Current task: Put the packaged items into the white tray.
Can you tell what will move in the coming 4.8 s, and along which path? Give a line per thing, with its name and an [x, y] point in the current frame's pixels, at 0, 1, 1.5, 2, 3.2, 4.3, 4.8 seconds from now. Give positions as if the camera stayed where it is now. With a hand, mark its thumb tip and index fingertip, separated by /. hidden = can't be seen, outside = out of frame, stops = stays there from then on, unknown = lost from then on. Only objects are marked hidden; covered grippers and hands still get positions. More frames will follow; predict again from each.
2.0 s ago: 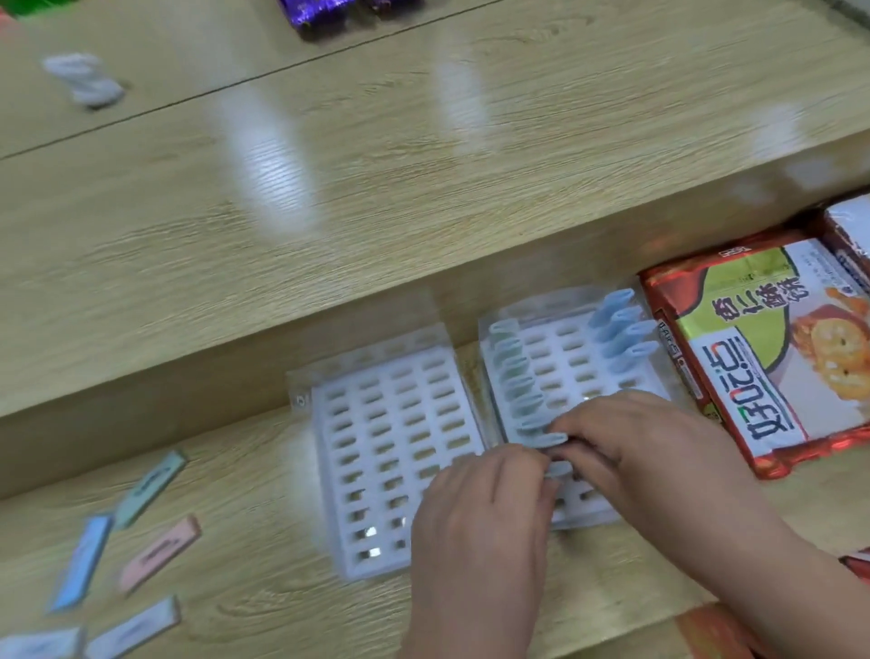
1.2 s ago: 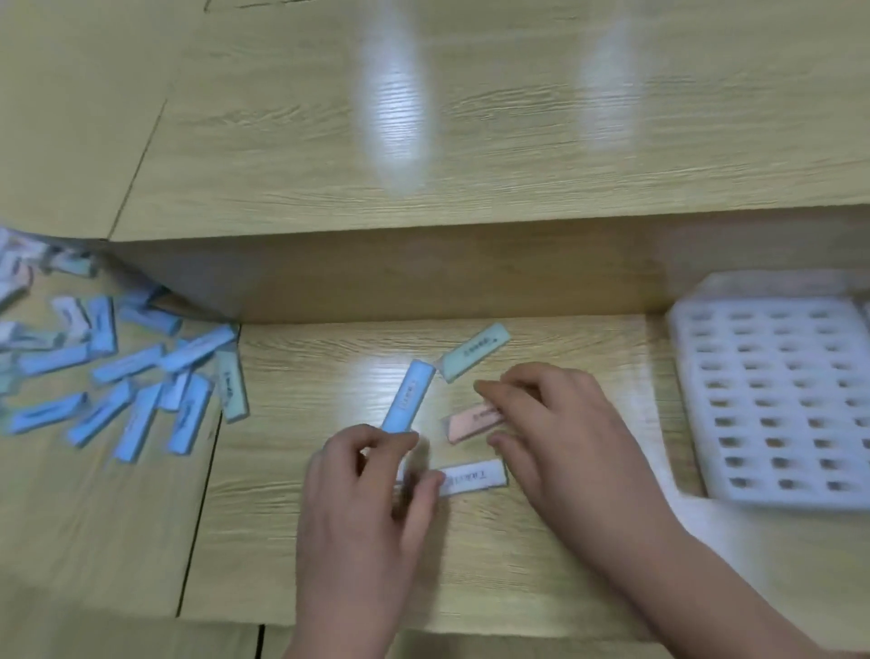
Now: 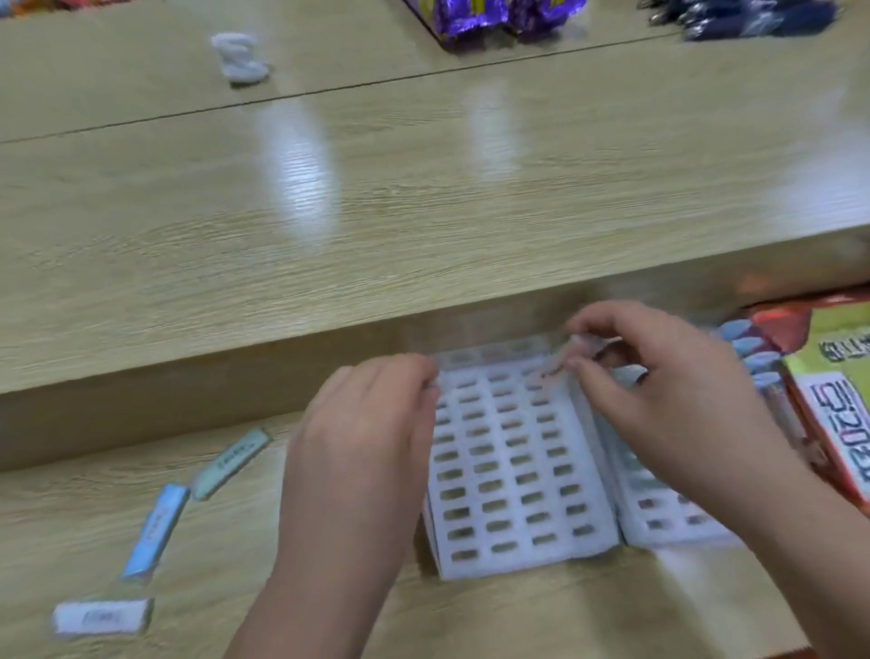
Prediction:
pink packaged eraser: [571, 357] [538, 358] hidden hidden [541, 356] stops
blue packaged eraser: [155, 531] [155, 531] [155, 531] [153, 515] [624, 419] [665, 426] [829, 434]
green packaged eraser: [230, 463] [230, 463] [230, 463] [215, 476] [845, 421] [666, 506] hidden
left hand: [426, 394]/[431, 375] [421, 391]/[422, 392] [365, 424]/[369, 390] [146, 534]/[133, 530] [640, 425]/[640, 396] [685, 429]/[713, 396] outside
right hand: [574, 369]/[559, 333] [552, 351]/[551, 353] [512, 387]/[493, 361] [237, 500]/[206, 475] outside [694, 512]/[693, 508] [861, 451]/[844, 422]

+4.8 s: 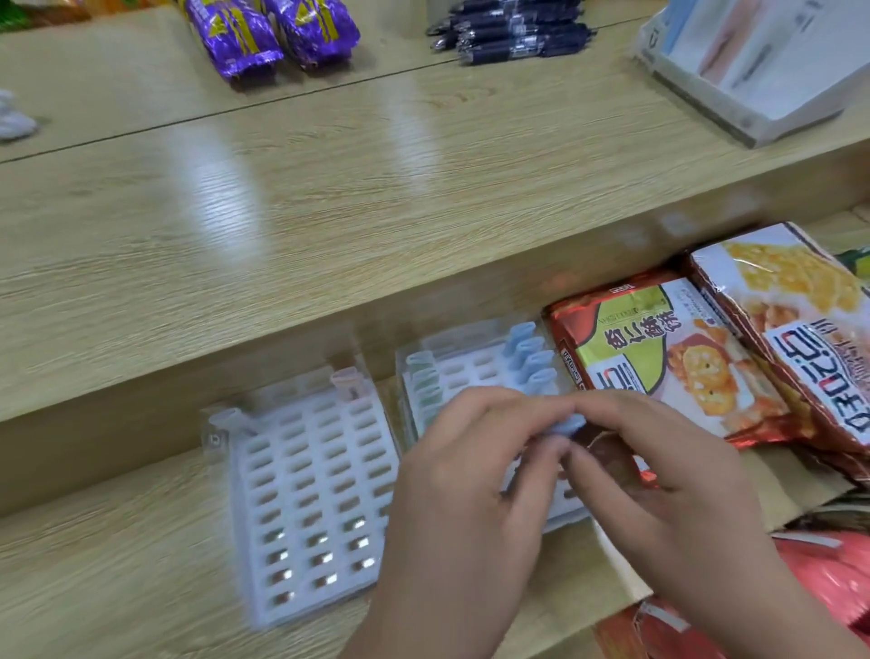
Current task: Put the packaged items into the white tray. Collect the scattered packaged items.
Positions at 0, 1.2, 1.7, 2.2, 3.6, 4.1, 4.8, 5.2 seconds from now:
white packaged eraser: outside outside outside outside [228, 442] outside hidden hidden
blue packaged eraser: [564, 425] [550, 396] [550, 396] [550, 396] [550, 396] hidden hidden hidden
left hand: [560, 437]/[578, 389] [422, 482]/[397, 421] outside outside [241, 527]/[226, 458] outside unknown
right hand: [560, 443]/[541, 419] [537, 415]/[567, 385] outside outside [260, 445]/[278, 438] outside unknown

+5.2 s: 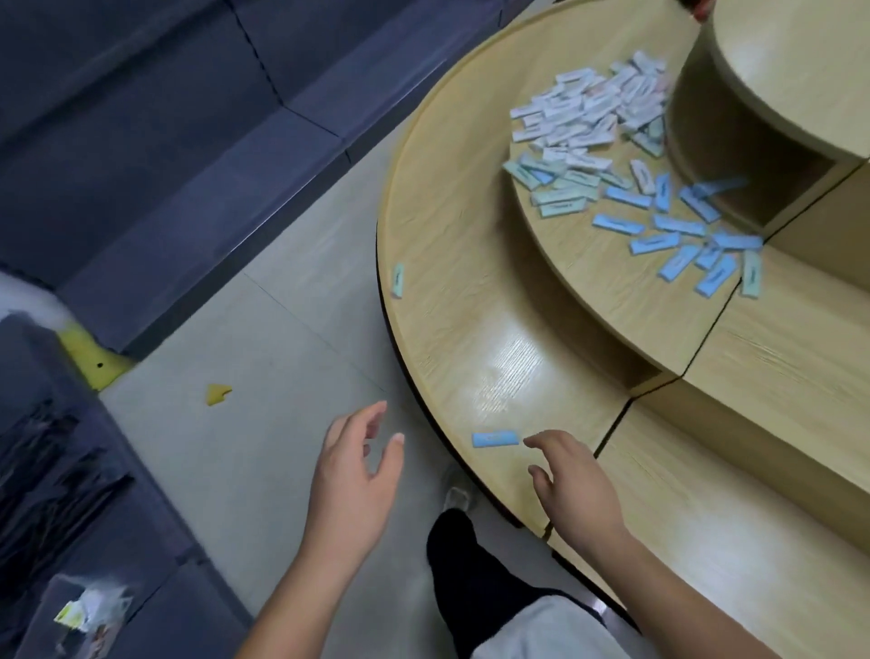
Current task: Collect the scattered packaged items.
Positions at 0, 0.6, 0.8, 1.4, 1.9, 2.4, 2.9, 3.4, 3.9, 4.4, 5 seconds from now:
blue packaged eraser: [496, 439] [473, 387] [459, 327] [451, 250] [469, 265] [521, 220] [577, 195] [577, 183] [598, 185] [605, 202] [596, 199]
green packaged eraser: [398, 280] [398, 280] [398, 274] [393, 282] [414, 272] [507, 184] [556, 162] hidden hidden hidden hidden
green packaged eraser: [750, 273] [750, 273] [750, 273] [750, 273] [750, 273] [750, 273] [750, 273] [750, 273] [752, 264] [731, 247] [707, 227]
left hand: [393, 435]/[386, 404] [397, 280]/[391, 268] [408, 268]/[400, 252] [408, 265]/[416, 255] [419, 262]/[414, 259] [507, 170]/[518, 159] [555, 182]/[573, 151] [581, 164]/[598, 127] [605, 186]/[632, 155] [604, 209]/[636, 181] [612, 187]/[629, 167]
right hand: [534, 473]/[526, 444] [484, 400]/[487, 385] [462, 339]/[463, 332] [451, 255]/[453, 252] [478, 266]/[473, 264] [530, 218]/[545, 208] [577, 186]/[607, 189] [588, 162]/[630, 176] [683, 224]/[753, 251] [678, 188]/[731, 201] [633, 203]/[699, 200]

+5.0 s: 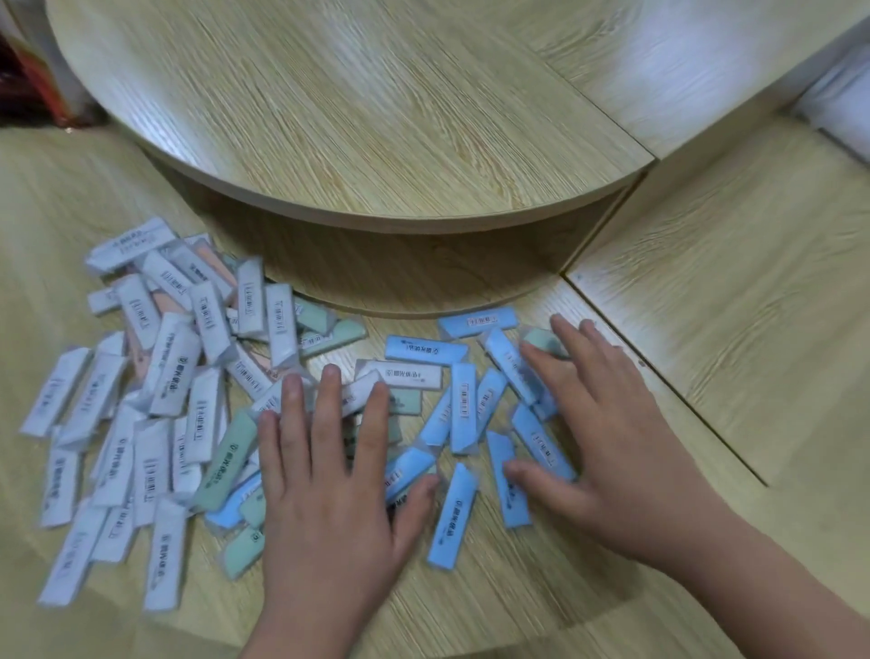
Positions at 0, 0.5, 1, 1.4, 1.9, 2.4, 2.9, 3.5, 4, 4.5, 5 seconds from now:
green packaged eraser: [544, 341] [543, 342] [566, 375] [596, 407] hidden hidden hidden hidden hidden hidden hidden
bunch of mostly blue erasers: hidden hidden hidden [591, 435] [561, 423] [551, 436] [505, 473] [502, 474] [503, 474] [545, 328] [517, 341]
bunch of green, blue and white erasers: hidden hidden hidden hidden [408, 463] [421, 486] [397, 468] [352, 496] [370, 499] [373, 476] [387, 464]
left hand: [425, 461]/[368, 390] [417, 468]/[370, 394] [417, 470]/[369, 395] [420, 474]/[374, 398] [414, 461]/[376, 442] [414, 497]/[393, 473] [399, 483]/[367, 457] [375, 525]/[322, 491] [377, 525]/[339, 510] [366, 486]/[339, 450] [376, 510]/[353, 475]
right hand: [502, 461]/[519, 345] [522, 430]/[562, 325] [563, 387]/[576, 381] [577, 444]/[580, 401] [551, 437]/[563, 429] [539, 441]/[568, 434] [480, 495]/[502, 441] [482, 486]/[497, 459] [490, 490]/[513, 485] [493, 356]/[527, 336] [497, 368]/[517, 342]

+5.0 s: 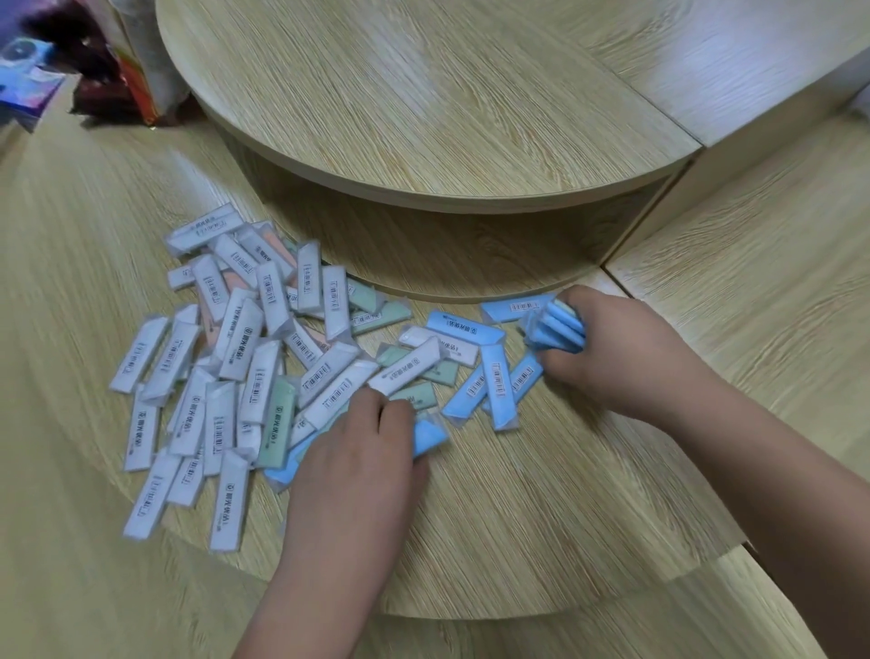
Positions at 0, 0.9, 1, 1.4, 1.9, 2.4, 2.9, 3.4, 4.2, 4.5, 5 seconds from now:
bunch of mostly blue erasers: [556, 326] [559, 353] [542, 363] [564, 387] [510, 357] [517, 345] [477, 346] [502, 347] [493, 357] [429, 334] [382, 360]
bunch of green, blue and white erasers: [428, 436] [421, 409] [419, 407] [415, 398] [402, 344] [391, 333] [380, 432] [406, 446] [379, 358] [369, 347] [206, 418]
left hand: [416, 479]/[397, 443] [413, 453]/[386, 420] [403, 450]/[386, 420] [419, 420]/[394, 396] [429, 353]/[372, 344] [391, 353]/[371, 341] [387, 437]/[375, 408] [364, 495]/[373, 453] [377, 391]/[344, 360] [365, 368]/[341, 340] [245, 439]/[199, 373]
right hand: [536, 351]/[556, 327] [538, 389]/[526, 334] [517, 400]/[503, 323] [551, 418]/[527, 363] [487, 373]/[509, 310] [503, 364]/[518, 310] [451, 362]/[489, 310] [497, 376]/[515, 322] [485, 384]/[501, 329] [415, 365]/[425, 304] [382, 373]/[377, 311]

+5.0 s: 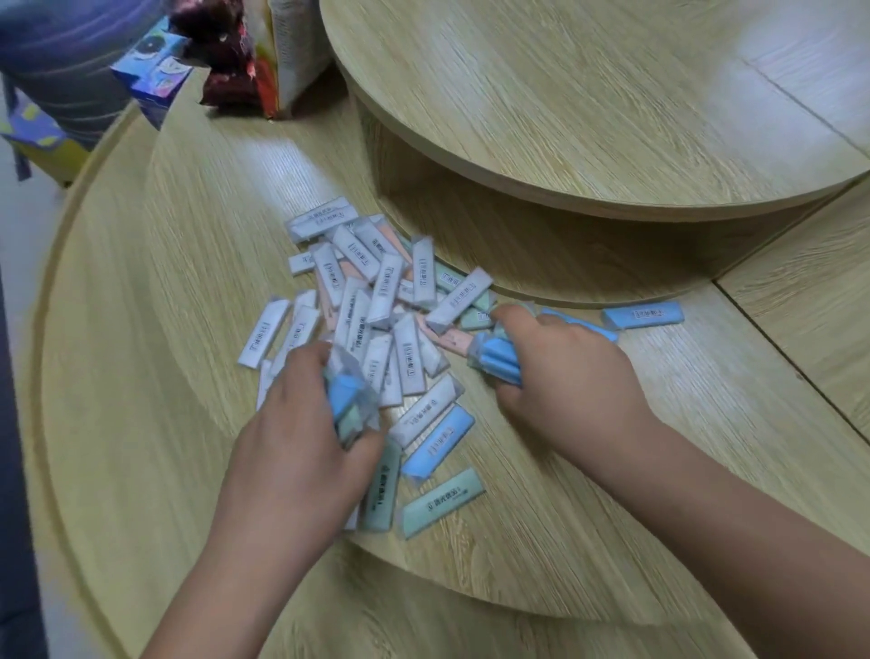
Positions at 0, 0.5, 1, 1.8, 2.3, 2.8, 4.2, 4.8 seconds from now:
bunch of mostly blue erasers: [498, 357] [538, 378] [530, 336] [519, 361] [410, 417] [446, 394] [497, 375] [625, 363]
bunch of green, blue and white erasers: [349, 398] [486, 511] [488, 444] [465, 469] [355, 483] [367, 476] [402, 405] [511, 390]
left hand: [382, 421]/[347, 355] [450, 572]/[465, 479] [450, 501]/[443, 424] [454, 505]/[431, 443] [375, 508]/[332, 453] [395, 492]/[342, 452] [442, 416]/[403, 374] [573, 398]/[539, 358]
right hand: [496, 370]/[495, 309] [521, 411]/[510, 331] [535, 363]/[518, 290] [512, 399]/[494, 330] [409, 430]/[360, 371] [459, 407]/[431, 358] [505, 398]/[487, 341] [568, 407]/[579, 344]

